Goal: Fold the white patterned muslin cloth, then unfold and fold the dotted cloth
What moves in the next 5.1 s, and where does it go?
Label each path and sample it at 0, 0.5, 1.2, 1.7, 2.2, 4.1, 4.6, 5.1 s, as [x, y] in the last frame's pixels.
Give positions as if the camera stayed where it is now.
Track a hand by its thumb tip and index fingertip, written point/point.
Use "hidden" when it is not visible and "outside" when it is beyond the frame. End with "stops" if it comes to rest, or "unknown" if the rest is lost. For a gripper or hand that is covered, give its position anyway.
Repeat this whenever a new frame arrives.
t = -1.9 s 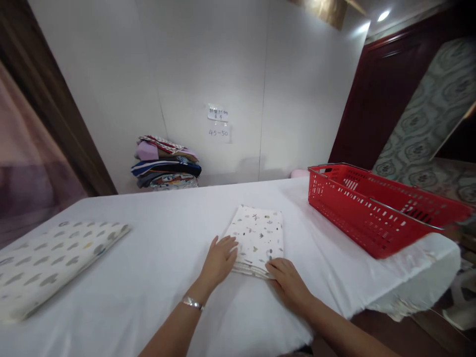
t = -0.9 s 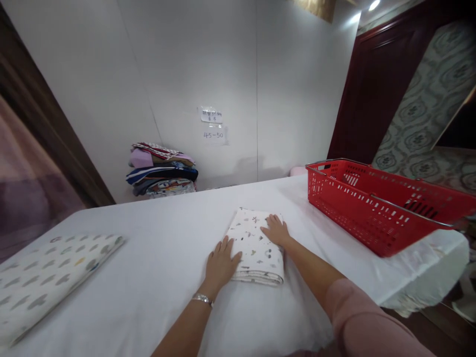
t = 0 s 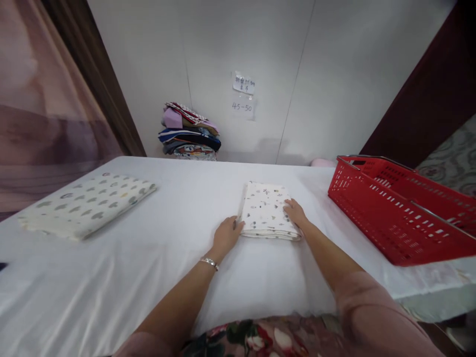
left hand: [242, 223]/[238, 218] [250, 229]/[255, 226] [241, 227]/[249, 226] [245, 230]/[249, 227] [246, 229]/[247, 228] [252, 225]/[249, 221] [252, 226]/[248, 224] [252, 226]/[249, 227]
right hand: [287, 207]/[286, 201] [288, 234]/[283, 230] [285, 231]/[279, 230] [284, 236]/[279, 230] [285, 235]/[279, 232] [285, 201]/[291, 194] [251, 202]/[252, 194] [246, 203]/[246, 196]

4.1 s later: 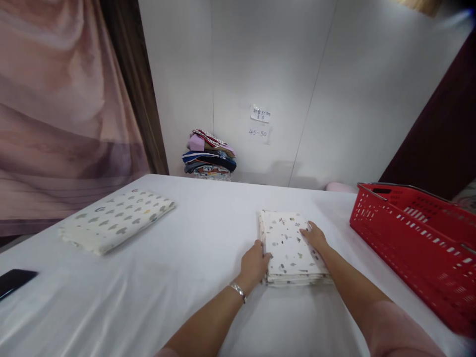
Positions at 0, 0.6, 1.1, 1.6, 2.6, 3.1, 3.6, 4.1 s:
left hand: [267, 254]/[263, 249] [266, 255]/[262, 252] [267, 255]/[264, 256] [267, 254]/[264, 257] [271, 259]/[268, 262] [265, 257]/[271, 252] [264, 279]/[283, 266] [278, 282]/[286, 264]
right hand: [302, 228]/[308, 221] [265, 227]/[266, 218] [260, 228]/[260, 219] [301, 221]/[306, 216] [272, 246]/[269, 237] [292, 286]/[281, 266] [326, 268]/[322, 254] [325, 255]/[326, 251]

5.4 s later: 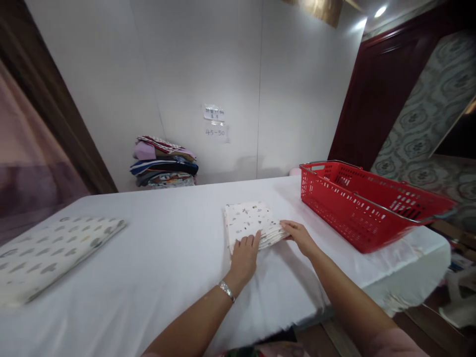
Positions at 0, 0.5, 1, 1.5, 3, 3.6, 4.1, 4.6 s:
white patterned muslin cloth: [253, 225] [257, 224] [259, 218] [216, 258] [216, 251] stops
left hand: [247, 251]/[260, 232] [239, 236]/[253, 214] [230, 204]/[239, 171] [184, 248]/[188, 236] [189, 261]/[195, 262] [185, 263]/[194, 265] [182, 268]/[194, 263] [184, 267]/[192, 266]
right hand: [283, 225]/[279, 223] [281, 232]/[281, 218] [280, 179]/[281, 167] [217, 220]/[215, 214] [226, 278]/[225, 281] [227, 274]/[230, 282] [225, 279]/[226, 281] [227, 275]/[228, 280]

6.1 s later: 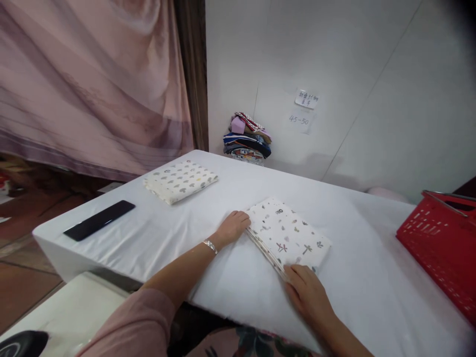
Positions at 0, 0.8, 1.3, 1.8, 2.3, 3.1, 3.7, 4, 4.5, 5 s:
white patterned muslin cloth: [286, 237] [287, 235] [286, 236] [286, 237] [286, 236] [281, 240] [283, 247] [291, 219] [287, 218] [287, 223]
left hand: [246, 224]/[249, 226] [262, 228]/[266, 227] [243, 219]/[243, 222] [244, 214]/[241, 215] [252, 210]/[249, 206] [252, 209]/[247, 213] [256, 215]/[246, 215] [266, 205]/[259, 209] [258, 213]/[254, 207] [257, 219]/[250, 212]
right hand: [290, 282]/[283, 268] [291, 281]/[281, 271] [294, 283]/[281, 271] [296, 284]/[281, 272] [293, 285]/[280, 273] [313, 230]/[313, 228] [315, 240]/[315, 241] [319, 207]/[319, 202] [305, 251]/[298, 236] [325, 246]/[325, 239]

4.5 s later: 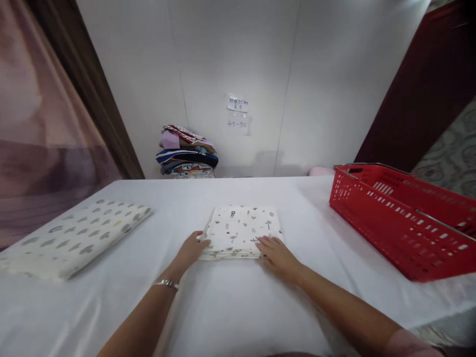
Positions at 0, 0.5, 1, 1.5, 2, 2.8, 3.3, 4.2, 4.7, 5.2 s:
left hand: [208, 238]/[204, 232] [207, 246]/[200, 240] [214, 249]/[210, 236] [237, 259]/[240, 257] [236, 259]/[238, 260] [224, 264]/[222, 268] [205, 251]/[207, 255] [209, 233]/[207, 237] [213, 227]/[210, 230] [213, 227]/[208, 227]
right hand: [263, 259]/[254, 246] [280, 244]/[280, 236] [288, 243]/[284, 236] [270, 252]/[268, 255] [272, 254]/[270, 259] [271, 259]/[270, 269] [242, 279]/[236, 253] [225, 242]/[227, 228] [242, 225]/[242, 216] unknown

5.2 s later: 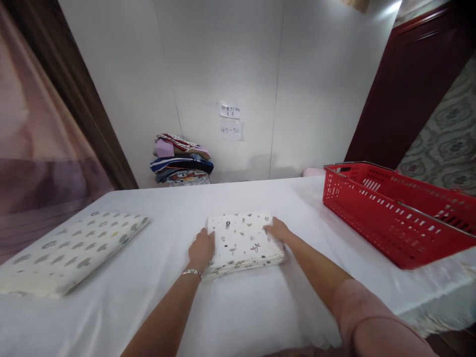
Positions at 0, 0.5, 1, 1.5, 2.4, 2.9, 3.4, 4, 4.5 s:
white patterned muslin cloth: [242, 240] [258, 249] [262, 248] [259, 249] [255, 248] [256, 247] [257, 248] [253, 253] [255, 254]
left hand: [213, 233]/[208, 233] [229, 251]/[221, 245] [225, 256]/[224, 254] [225, 256]/[224, 255] [227, 252]/[222, 249] [234, 252]/[219, 246] [236, 252]/[218, 241] [223, 255]/[214, 238] [232, 261]/[227, 249]

